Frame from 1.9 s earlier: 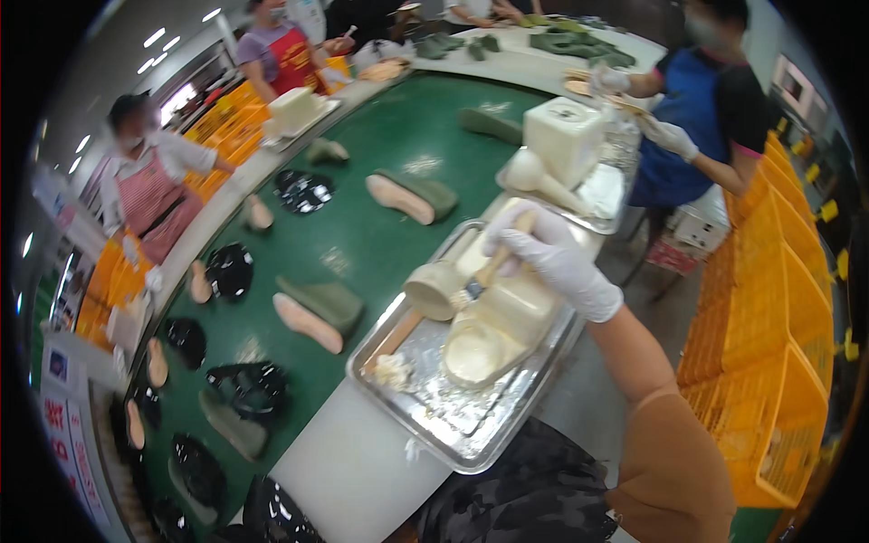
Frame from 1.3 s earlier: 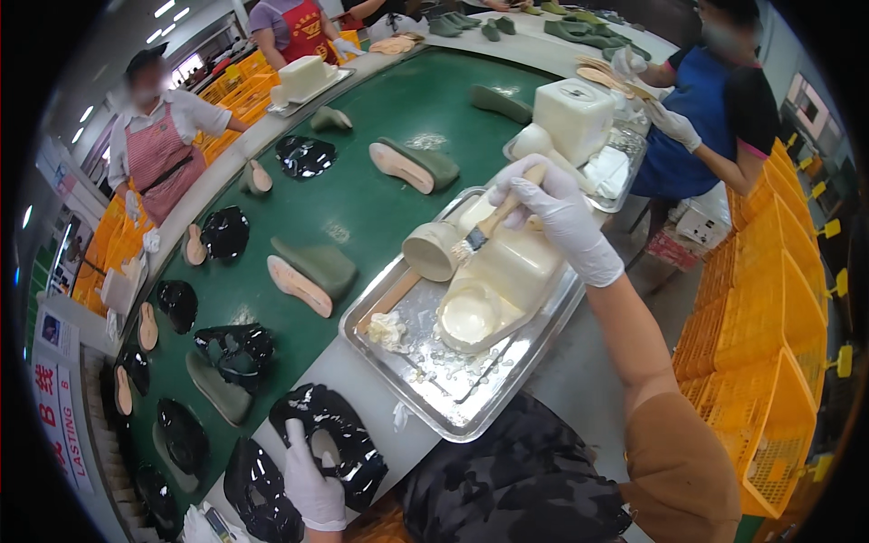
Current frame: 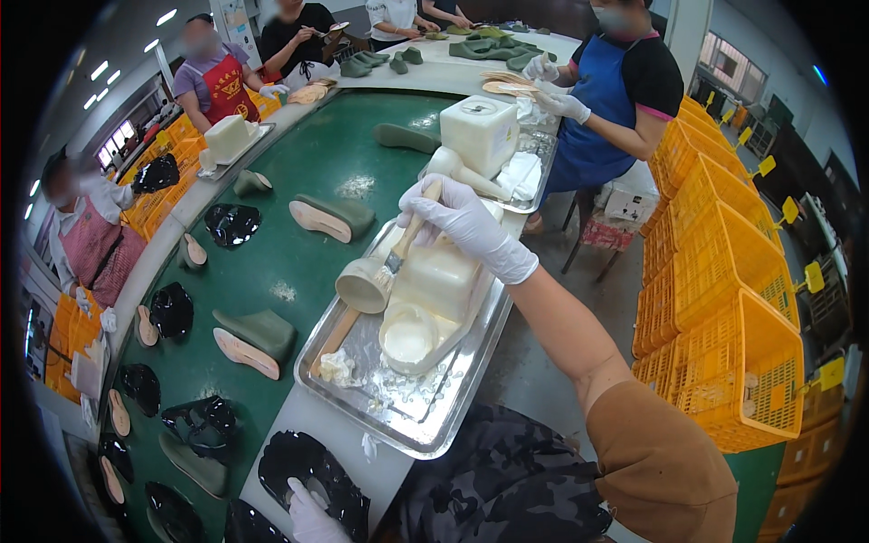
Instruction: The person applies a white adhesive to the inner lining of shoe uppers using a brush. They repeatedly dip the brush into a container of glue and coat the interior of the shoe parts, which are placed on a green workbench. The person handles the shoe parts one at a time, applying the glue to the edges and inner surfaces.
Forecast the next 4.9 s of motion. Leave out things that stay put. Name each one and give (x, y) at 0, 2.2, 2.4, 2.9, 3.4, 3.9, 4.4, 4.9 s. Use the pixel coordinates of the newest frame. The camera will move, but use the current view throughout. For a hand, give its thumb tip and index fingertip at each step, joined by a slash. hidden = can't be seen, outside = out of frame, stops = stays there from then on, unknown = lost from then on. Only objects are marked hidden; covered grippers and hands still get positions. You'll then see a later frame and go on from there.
wooden-handled glue brush: (410, 231) (421, 336) (418, 320) (379, 375) (388, 355) (444, 347) (383, 321) (434, 365)
glossy black mesh-lined shoe upper: (315, 482) (392, 457) (410, 456) (427, 471) (412, 470) (371, 463) (378, 464) (354, 459)
left hand: (315, 499)/(292, 480) (377, 463)/(388, 437) (397, 459)/(407, 437) (420, 442)/(435, 432) (401, 452)/(406, 434) (366, 468)/(355, 433) (373, 479)/(363, 445) (354, 479)/(331, 450)
right hand: (414, 197)/(413, 203) (426, 342)/(415, 331) (423, 318)/(411, 307) (384, 388)/(366, 375) (386, 367)/(379, 352) (464, 330)/(452, 327) (398, 298)/(380, 292) (457, 326)/(444, 330)

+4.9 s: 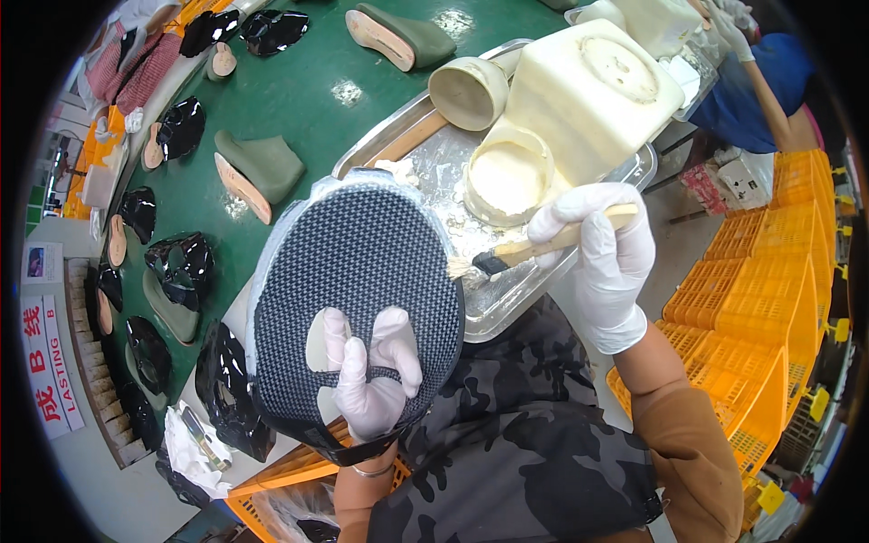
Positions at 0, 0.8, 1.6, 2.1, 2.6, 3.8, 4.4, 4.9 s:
wooden-handled glue brush: (543, 243) (515, 240) (505, 265) (565, 269) hidden (394, 274) (421, 245) (422, 289)
glossy black mesh-lined shoe upper: (358, 312) (362, 290) (396, 247) (351, 274) (297, 255) (311, 242) (321, 297) (319, 313)
left hand: (351, 351)/(333, 305) (356, 318)/(313, 280) (333, 278)/(296, 235) (322, 257)/(297, 227) (294, 251)/(269, 239) (273, 270)/(297, 222) (286, 337)/(299, 263) (300, 361)/(305, 268)
right hand: (608, 204)/(577, 198) (524, 202)/(528, 163) (495, 262)/(508, 223) (539, 275)/(545, 248) (415, 348)/(382, 305) (395, 316)/(363, 301) (411, 262)/(423, 216) (405, 316)/(427, 240)

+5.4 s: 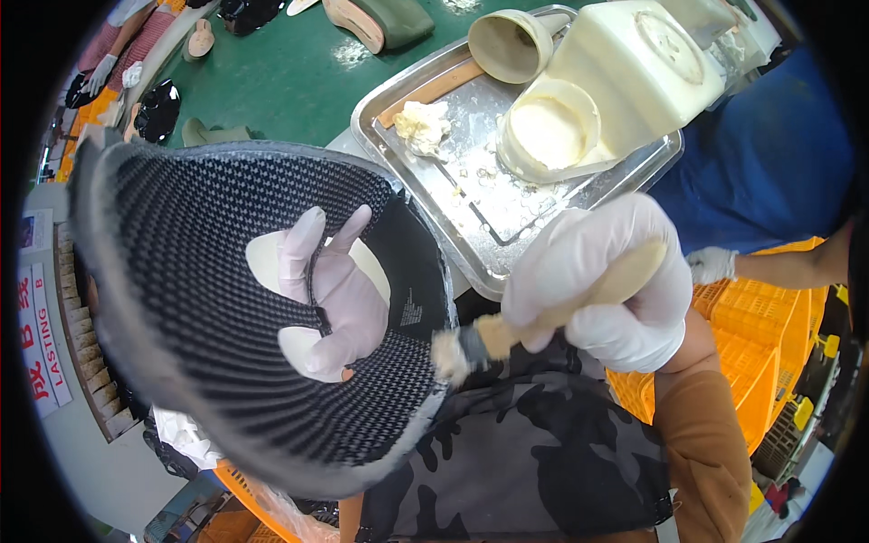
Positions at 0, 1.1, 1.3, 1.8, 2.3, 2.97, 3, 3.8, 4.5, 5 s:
wooden-handled glue brush: (550, 312) (525, 195) (498, 141) (625, 5) (614, 30) (602, 30) (604, 29) (602, 24) stops
glossy black mesh-lined shoe upper: (272, 305) (315, 250) (299, 243) (309, 231) (237, 162) (240, 138) (240, 139) (231, 160) (224, 131) (210, 154)
left hand: (312, 384)/(280, 236) (296, 329)/(287, 228) (277, 309)/(279, 224) (319, 250)/(357, 241) (239, 171)/(250, 165) (211, 154)/(206, 152) (212, 156)/(206, 153) (209, 165)/(205, 162) (210, 167)/(199, 141) (326, 151)/(321, 146)
right hand: (582, 327)/(542, 283) (519, 193)/(529, 159) (495, 135)/(505, 103) outside outside outside outside outside outside outside

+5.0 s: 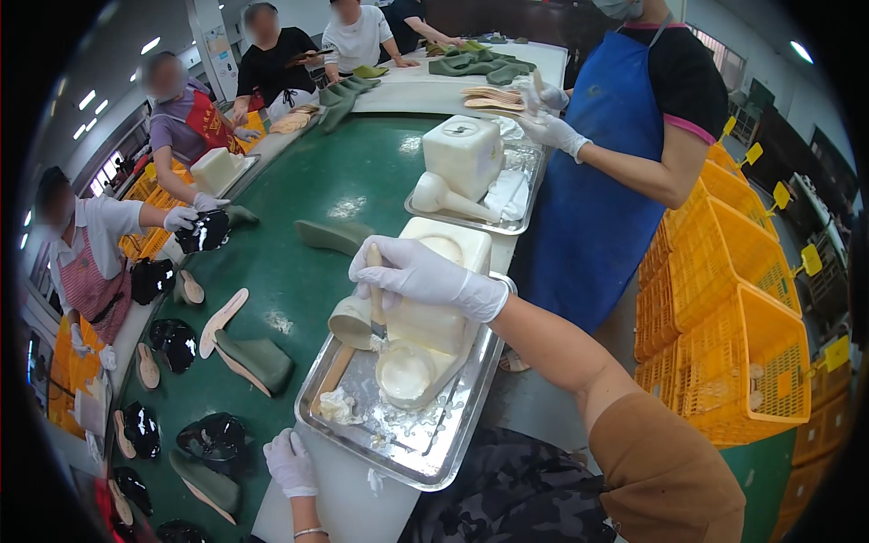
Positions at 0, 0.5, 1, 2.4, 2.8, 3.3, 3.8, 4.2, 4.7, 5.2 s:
wooden-handled glue brush: (376, 296) (376, 295) (378, 295) (411, 269) (414, 347) (414, 373) (401, 371) (394, 393) (420, 376) (439, 368)
glossy black mesh-lined shoe upper: outside outside outside outside outside (347, 487) (387, 465) (404, 459) (392, 460) (377, 464)
left hand: (293, 437)/(288, 433) (294, 436)/(291, 434) (294, 435)/(290, 430) outside outside (367, 515)/(371, 490) (399, 494)/(403, 478) (413, 498)/(419, 479) (399, 496)/(412, 486) (381, 502)/(385, 487)
right hand: (361, 272)/(361, 275) (364, 269)/(366, 278) (364, 271)/(365, 277) (407, 234)/(394, 236) (424, 326)/(413, 321) (417, 370)/(409, 366) (406, 364)/(391, 359) (381, 416)/(380, 399) (405, 387)/(403, 377) (456, 358)/(444, 351)

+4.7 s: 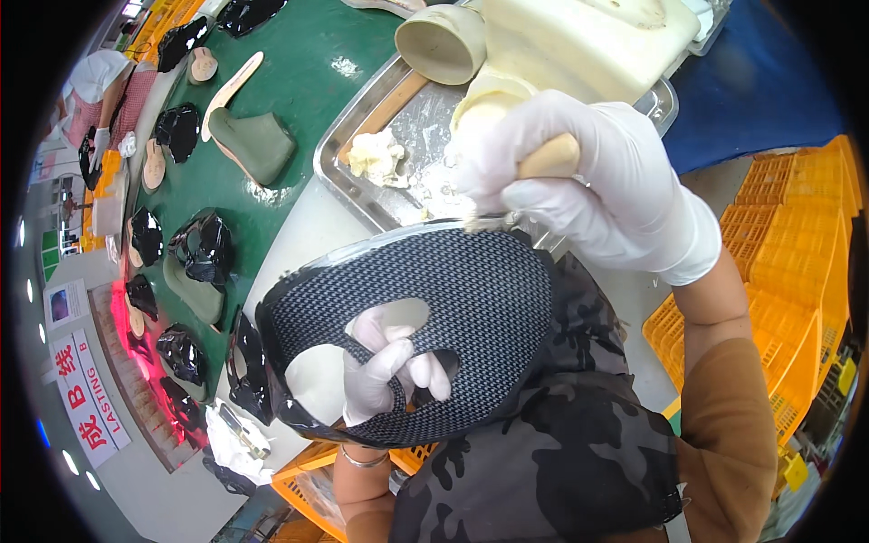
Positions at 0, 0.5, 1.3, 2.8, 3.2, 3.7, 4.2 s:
wooden-handled glue brush: (527, 176) (564, 172) (594, 144) (586, 163) (501, 262) (527, 140) (549, 205)
glossy black mesh-lined shoe upper: (407, 337) (383, 328) (386, 303) (397, 204) (324, 182) (270, 275) (310, 348)
left hand: (406, 347)/(430, 330) (379, 347)/(392, 325) (397, 337)/(357, 288) (349, 220)/(338, 181) (250, 246)/(226, 208) (279, 345)/(268, 226) (342, 366)/(300, 271)
right hand: (484, 192)/(484, 164) (611, 172)/(582, 144) (662, 106)/(637, 85) (598, 147)/(584, 121) (489, 266)/(438, 236) (488, 201)/(447, 98) (504, 280)/(518, 199)

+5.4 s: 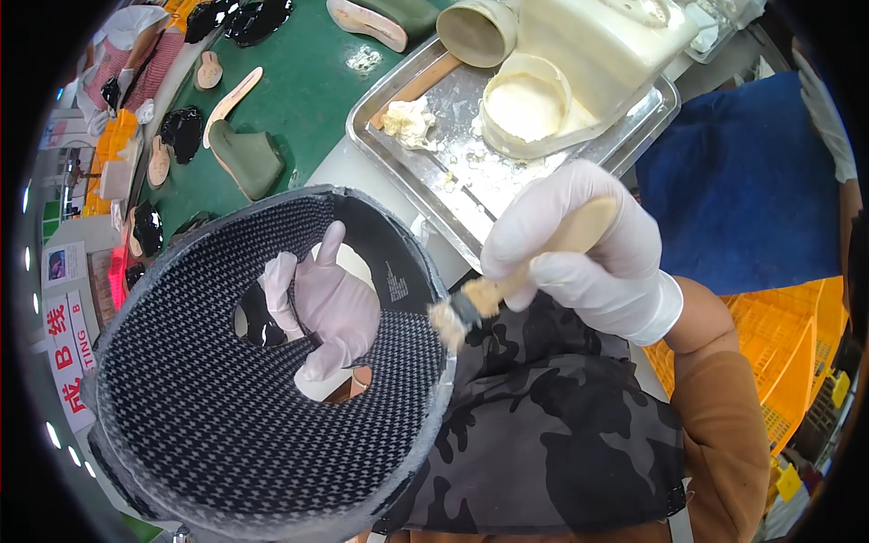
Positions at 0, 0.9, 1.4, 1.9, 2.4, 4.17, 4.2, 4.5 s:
wooden-handled glue brush: (523, 269) (491, 105) outside outside (558, 0) outside stops
glossy black mesh-lined shoe upper: (272, 360) (269, 272) (292, 218) (252, 135) (260, 148) (253, 151) stops
glossy black shoe upper: (245, 340) (245, 340) (245, 340) (245, 340) (245, 340) (246, 323) (248, 324) (209, 366)
left hand: (312, 376)/(297, 311) (276, 318)/(295, 226) (285, 239)/(322, 206) (224, 177)/(230, 160) (227, 167)/(229, 160) (248, 341)/(228, 322) (247, 339)/(227, 320) (212, 365)/(188, 357)
right hand: (530, 275)/(521, 242) (492, 109)/(487, 77) outside outside outside outside stops

